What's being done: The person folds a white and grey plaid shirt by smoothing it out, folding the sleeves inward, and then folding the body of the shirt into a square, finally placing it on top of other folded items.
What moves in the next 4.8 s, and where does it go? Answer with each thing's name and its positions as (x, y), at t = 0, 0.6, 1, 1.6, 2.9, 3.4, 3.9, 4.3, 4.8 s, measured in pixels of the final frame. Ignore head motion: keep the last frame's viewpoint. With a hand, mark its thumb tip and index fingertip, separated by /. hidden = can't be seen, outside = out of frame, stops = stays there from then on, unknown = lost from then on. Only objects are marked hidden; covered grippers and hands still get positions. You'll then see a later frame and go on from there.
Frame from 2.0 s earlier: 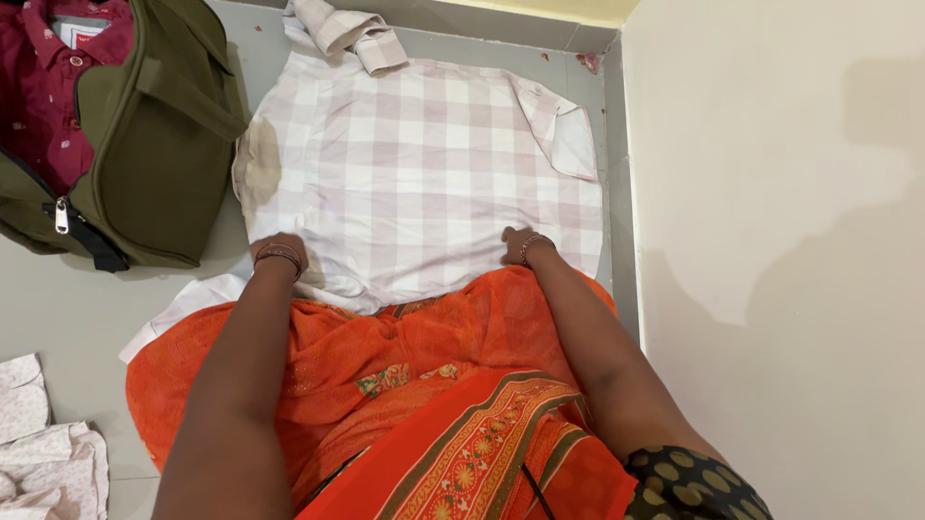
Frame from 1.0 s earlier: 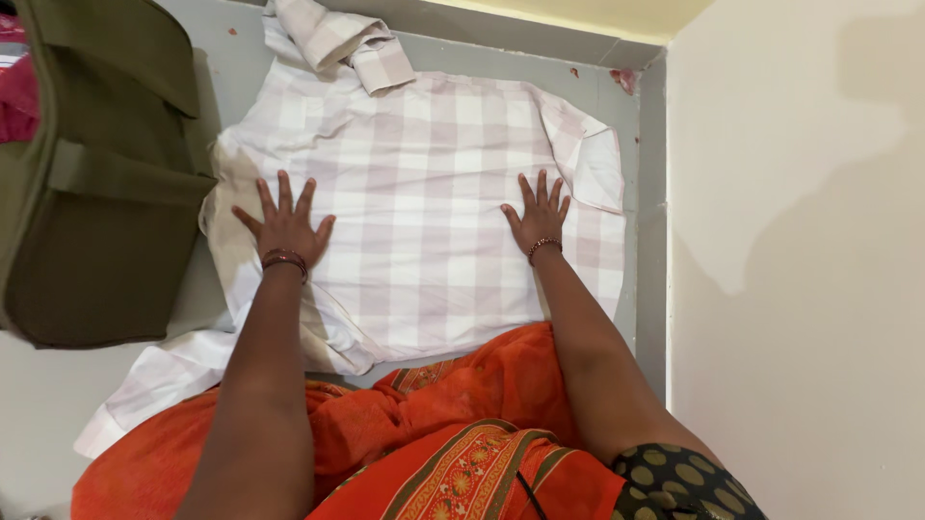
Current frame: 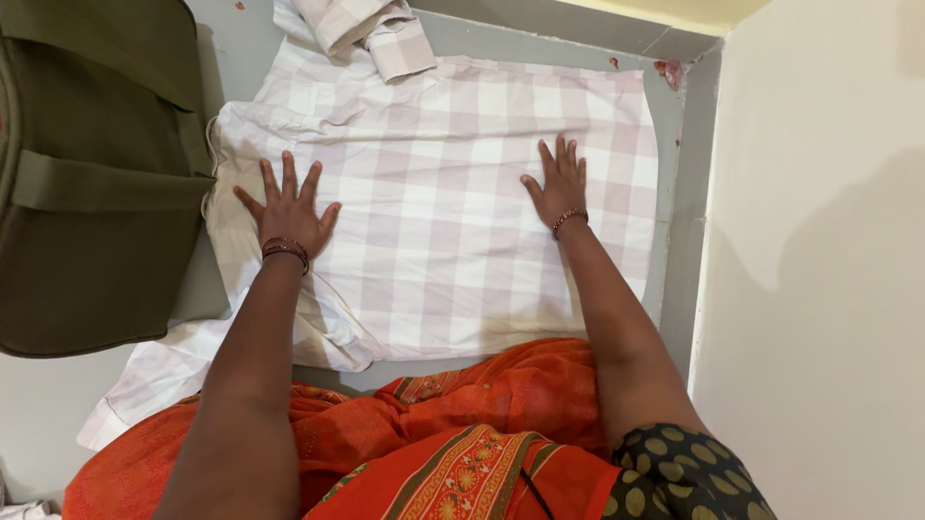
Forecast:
left hand: (336, 206)/(315, 165) (310, 99)/(285, 75) (239, 62)/(236, 64) (376, 166)/(347, 125) stops
right hand: (525, 176)/(545, 142) (526, 185)/(542, 151) (527, 185)/(540, 154) (537, 165)/(547, 145) (440, 161)/(446, 119) (598, 125)/(632, 107) (434, 180)/(447, 136) (581, 171)/(609, 145) (433, 165)/(445, 123)

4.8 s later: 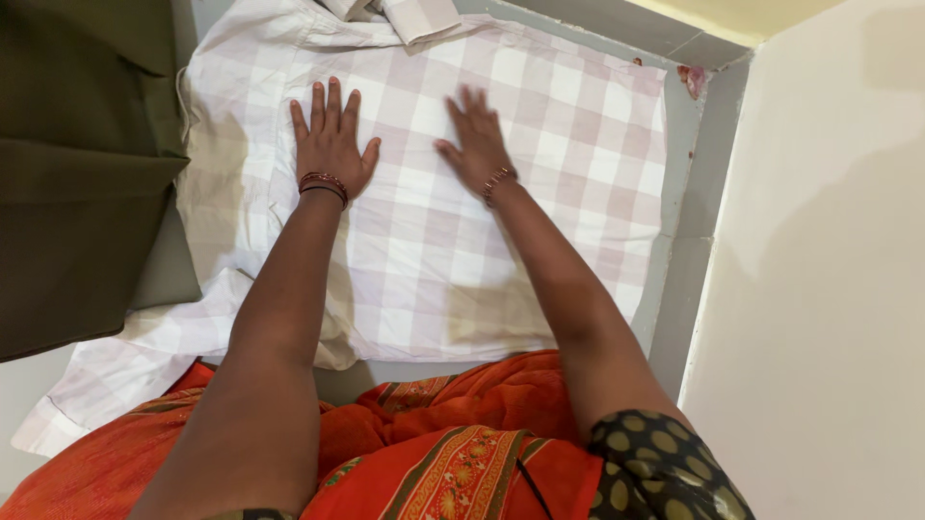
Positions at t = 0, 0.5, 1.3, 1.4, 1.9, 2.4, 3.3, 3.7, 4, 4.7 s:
white and grey plaid shirt: (419, 189) (417, 191) (415, 187) (414, 189) (413, 186) (415, 184) (429, 190) (435, 176) (429, 174) (426, 172)
left hand: (376, 140)/(352, 92) (372, 140)/(348, 91) (370, 140)/(347, 92) (370, 139)/(347, 92) (373, 136)/(351, 88) (366, 137)/(354, 103) (327, 232)/(312, 204) (260, 323)/(231, 268) (236, 321)/(243, 285) (257, 275)/(249, 255)
right hand: (442, 143)/(458, 98) (611, 123)/(643, 102) (509, 191)/(532, 150) (553, 199)/(581, 163) (506, 235)/(523, 193) (562, 257)/(583, 220) (567, 247)/(579, 218) (549, 302)/(549, 291) (551, 303)/(552, 291) (552, 303)/(560, 284)

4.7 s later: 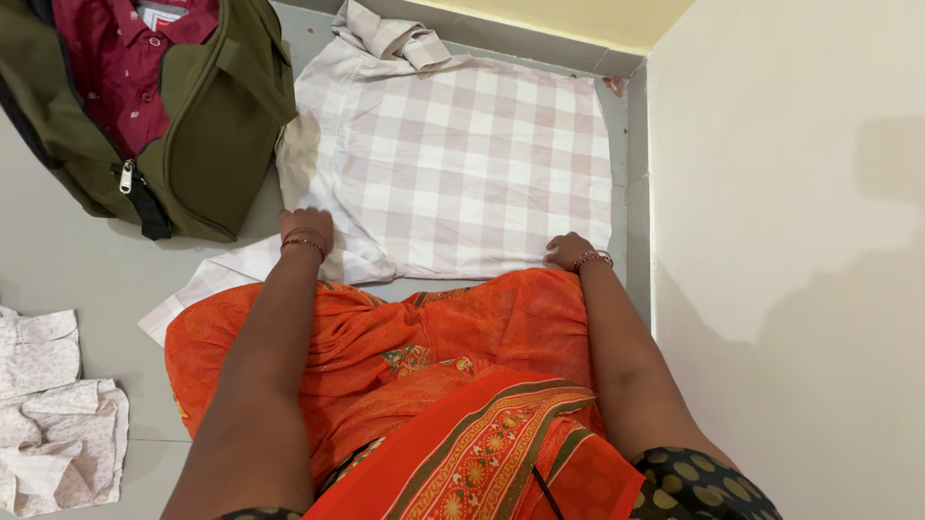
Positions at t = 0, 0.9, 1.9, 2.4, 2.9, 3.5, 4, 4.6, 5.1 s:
white and grey plaid shirt: (441, 168) (440, 172) (445, 171) (442, 165) (445, 168) (446, 168) (443, 173) (446, 162) (452, 135)
left hand: (320, 237)/(314, 227) (307, 218)/(301, 217) (395, 302)/(399, 277) (347, 269)/(333, 243) (273, 288)/(262, 255) (291, 224)/(293, 217) (294, 249)/(291, 242) (296, 208)/(268, 203) (326, 60)/(306, 49)
right hand: (545, 261)/(550, 250) (543, 266)/(553, 253) (569, 273)/(572, 274) (595, 279)/(601, 280) (583, 273)/(591, 275) (581, 258)/(591, 264) (584, 269)/(590, 271) (582, 244)/(583, 246) (597, 181)/(598, 185)

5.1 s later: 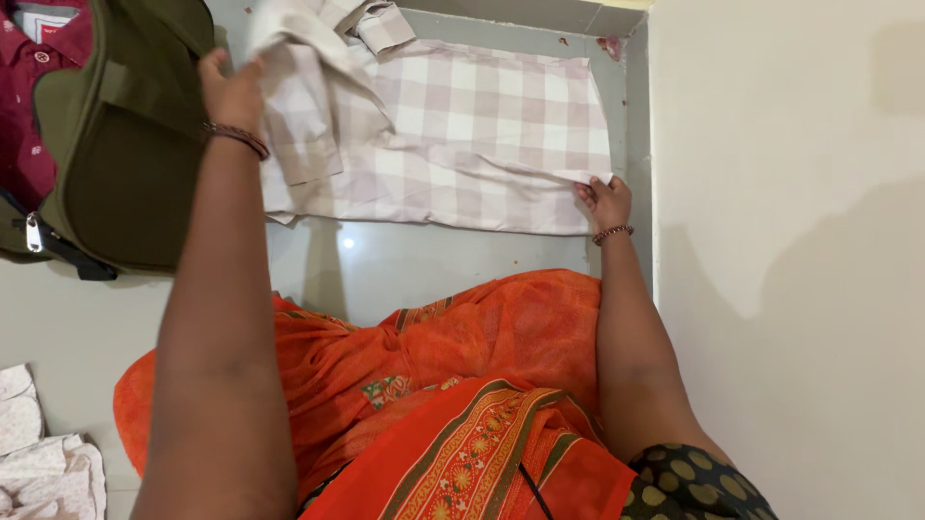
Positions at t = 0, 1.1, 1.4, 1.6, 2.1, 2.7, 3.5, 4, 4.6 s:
white and grey plaid shirt: (426, 136) (426, 148) (422, 152) (426, 156) (426, 157) (421, 163) stops
left hand: (262, 69)/(239, 57) (248, 217)/(233, 207) (242, 225)/(220, 214) (249, 233)/(224, 222) (254, 220)/(241, 218) (245, 242)/(220, 239) (435, 240)/(432, 204) (431, 247)/(427, 210) (431, 250)/(428, 213)
right hand: (594, 179)/(595, 183) (601, 237)/(614, 229) (606, 243)/(624, 232) (611, 251)/(629, 243) (610, 238)/(623, 234) (610, 244)/(625, 236) (520, 235)/(519, 205) (465, 245)/(461, 210) (555, 237)/(563, 205)

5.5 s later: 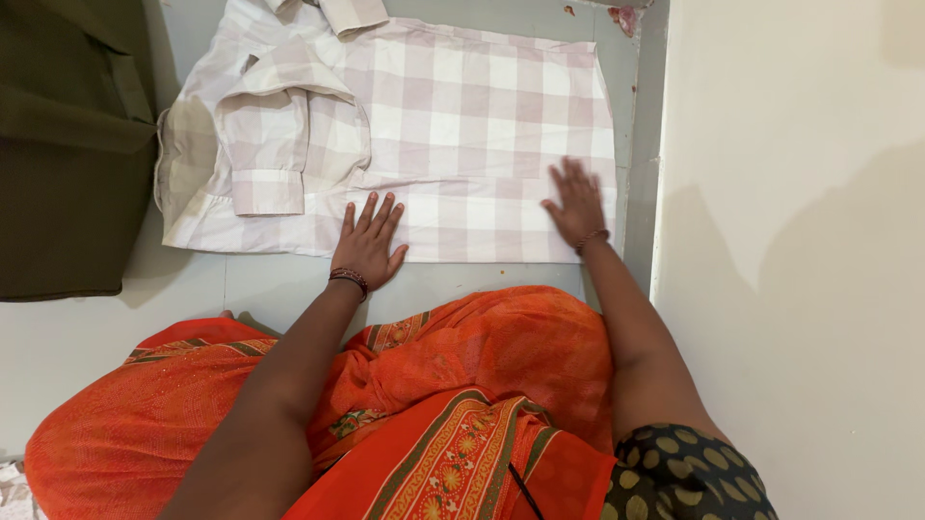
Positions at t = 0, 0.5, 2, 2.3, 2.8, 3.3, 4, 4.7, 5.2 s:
left hand: (404, 245)/(399, 204) (404, 248)/(400, 207) (283, 230)/(226, 224) (247, 223)/(189, 226) (397, 231)/(380, 195) stops
right hand: (541, 200)/(553, 167) (489, 219)/(492, 181) (466, 240)/(455, 206) (466, 239)/(455, 206) (468, 242)/(456, 208) (435, 259)/(422, 219) (538, 207)/(545, 173) (465, 216)/(465, 174) (558, 170)/(579, 141)

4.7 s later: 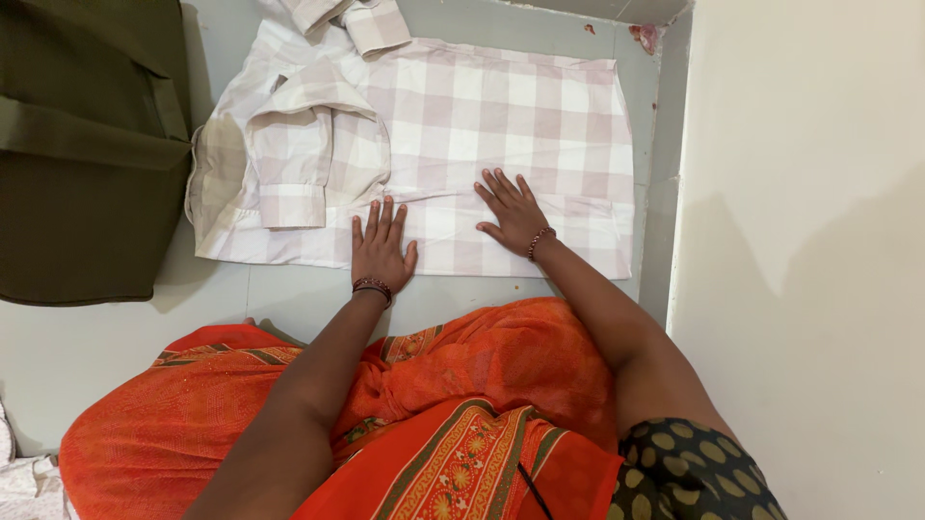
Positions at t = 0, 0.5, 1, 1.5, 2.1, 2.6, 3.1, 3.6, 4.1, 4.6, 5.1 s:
left hand: (412, 243)/(400, 206) (412, 244)/(400, 207) (412, 244)/(400, 208) (414, 245)/(402, 208) (414, 244)/(402, 207) (415, 243)/(403, 206) (412, 244)/(400, 207) (363, 235)/(329, 216) (315, 231)/(268, 227) (261, 228)/(212, 239) (411, 254)/(405, 218)
right hand: (478, 224)/(478, 182) (571, 179)/(593, 150) (478, 199)/(481, 159) (589, 165)/(616, 143) (539, 182)/(552, 152) (488, 247)/(482, 212) (468, 260)/(450, 225) stops

